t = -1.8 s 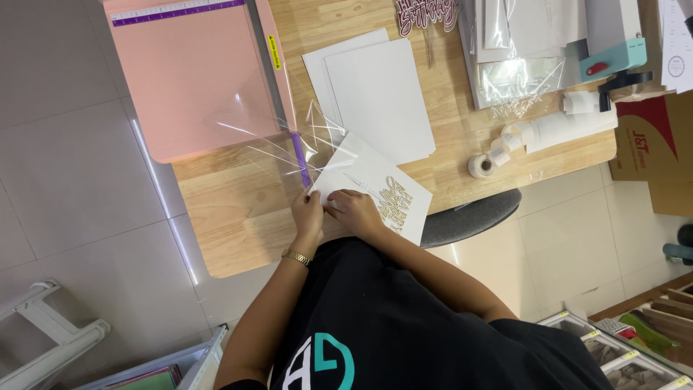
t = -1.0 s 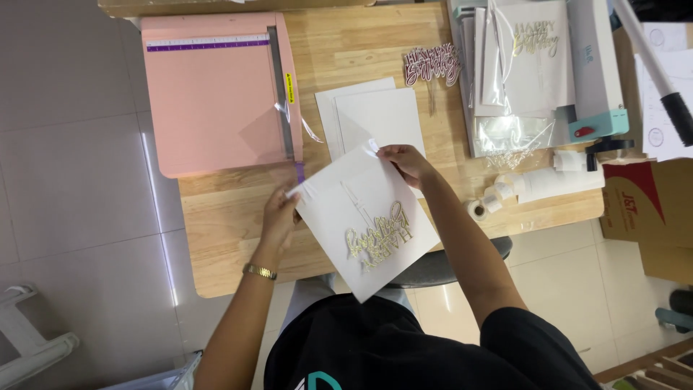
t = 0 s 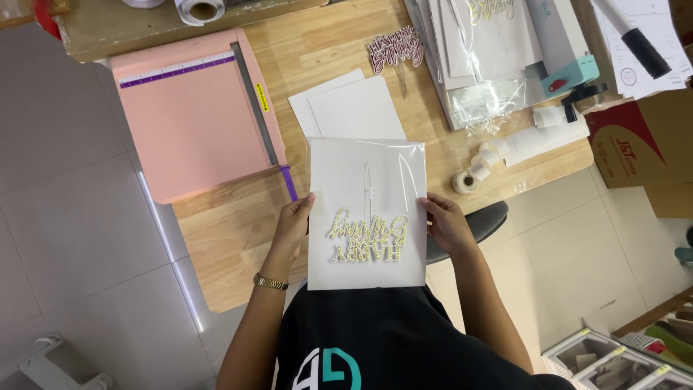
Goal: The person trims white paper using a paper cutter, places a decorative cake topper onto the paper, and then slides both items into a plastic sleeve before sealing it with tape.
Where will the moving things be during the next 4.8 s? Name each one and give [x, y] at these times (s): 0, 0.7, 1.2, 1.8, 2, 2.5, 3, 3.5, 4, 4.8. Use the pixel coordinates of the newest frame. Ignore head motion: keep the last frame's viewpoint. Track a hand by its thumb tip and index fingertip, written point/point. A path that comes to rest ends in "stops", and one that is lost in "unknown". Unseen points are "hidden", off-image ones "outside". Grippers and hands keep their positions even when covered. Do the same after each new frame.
clear plastic sleeve with backing card and gold cake topper: [367, 214] [367, 215] [365, 214] [370, 215] [368, 212] [371, 218] [372, 217] [365, 215] [367, 230] [384, 264]
left hand: [312, 195]/[320, 205] [316, 216]/[318, 209] [332, 235]/[314, 195] [337, 234]/[313, 189] [339, 234]/[314, 189] [341, 239]/[315, 189] [340, 239]/[317, 192] [321, 221]/[304, 203] [315, 245]/[313, 226] [361, 278]/[366, 251]
right hand: [419, 200]/[413, 194] [418, 216]/[424, 198] [404, 236]/[407, 202] [414, 202]/[416, 188] [404, 203]/[401, 198] [397, 201]/[392, 192] [380, 212]/[378, 209] [377, 252]/[375, 248] [384, 255]/[381, 255] [410, 271]/[411, 277]

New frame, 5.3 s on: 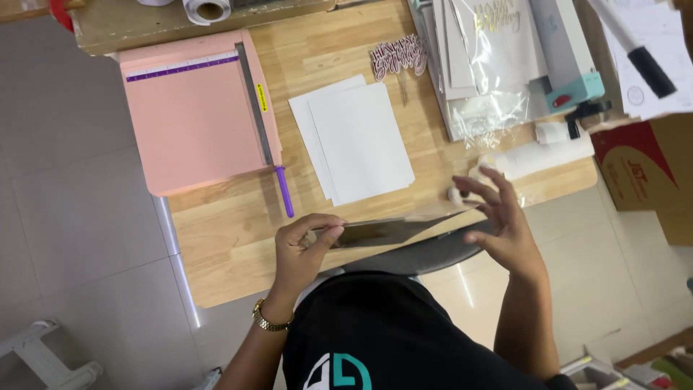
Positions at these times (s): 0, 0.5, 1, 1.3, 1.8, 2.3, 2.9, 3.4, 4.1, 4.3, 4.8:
clear plastic sleeve with backing card and gold cake topper: [390, 229] [469, 179] [482, 177] [416, 181] [394, 181] stops
left hand: [345, 226]/[344, 220] [413, 196]/[416, 188] [435, 202]/[434, 191] [383, 163]/[380, 152] [342, 155]/[345, 149] [334, 157]/[338, 152] [334, 161]/[339, 157] [337, 160]/[340, 163] [355, 172]/[344, 156] [357, 175]/[344, 160] [385, 167]/[370, 143]
right hand: [456, 238]/[477, 170] [532, 164]/[533, 157] [537, 157]/[532, 155] [449, 121]/[444, 118] [408, 124]/[403, 123] [408, 127]/[402, 126] [407, 127]/[404, 127] [408, 126]/[403, 127] [400, 154]/[397, 131] [401, 156]/[398, 133] [401, 158]/[394, 137]

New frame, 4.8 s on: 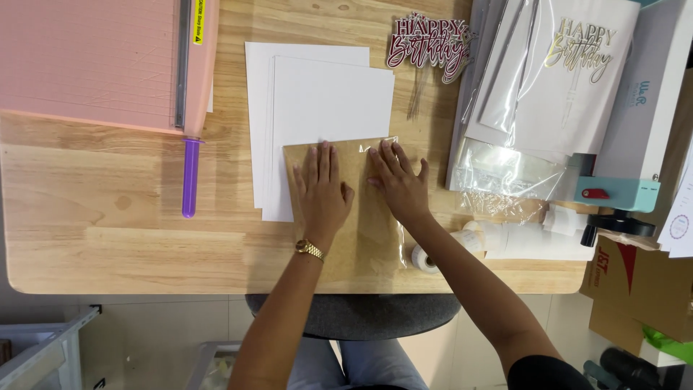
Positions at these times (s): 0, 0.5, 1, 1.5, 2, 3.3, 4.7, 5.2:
roll of white sticker labels: [424, 258] [424, 258] [424, 258] [424, 258] [424, 258] [447, 261] [452, 260] [459, 262]
right hand: [369, 179]/[371, 150] [354, 176]/[362, 149] [338, 174]/[346, 145] [345, 181]/[360, 151] [477, 270]/[488, 263] [465, 259]/[471, 244] [467, 260]/[470, 247] [472, 252]/[470, 248]

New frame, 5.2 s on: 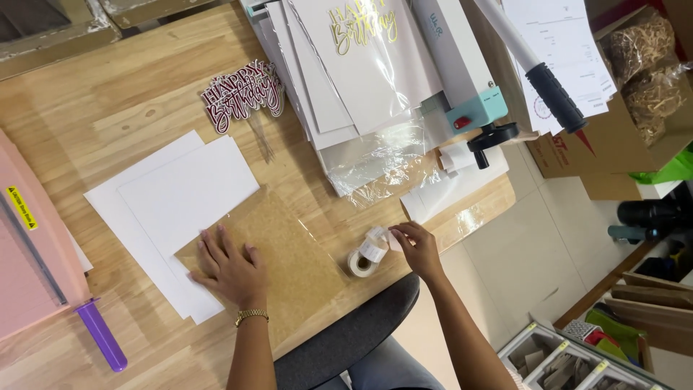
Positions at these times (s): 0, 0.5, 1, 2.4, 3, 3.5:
roll of white sticker labels: [363, 261] [358, 264] [315, 275] [220, 318] stops
small white sticker: [393, 241] [388, 226] [347, 219] [227, 229] [226, 231] [231, 228]
right hand: [392, 233]/[391, 229] [398, 222]/[392, 221] [349, 223]/[343, 211] [226, 230]/[229, 225] [224, 232]/[228, 227] [229, 233]/[244, 213]

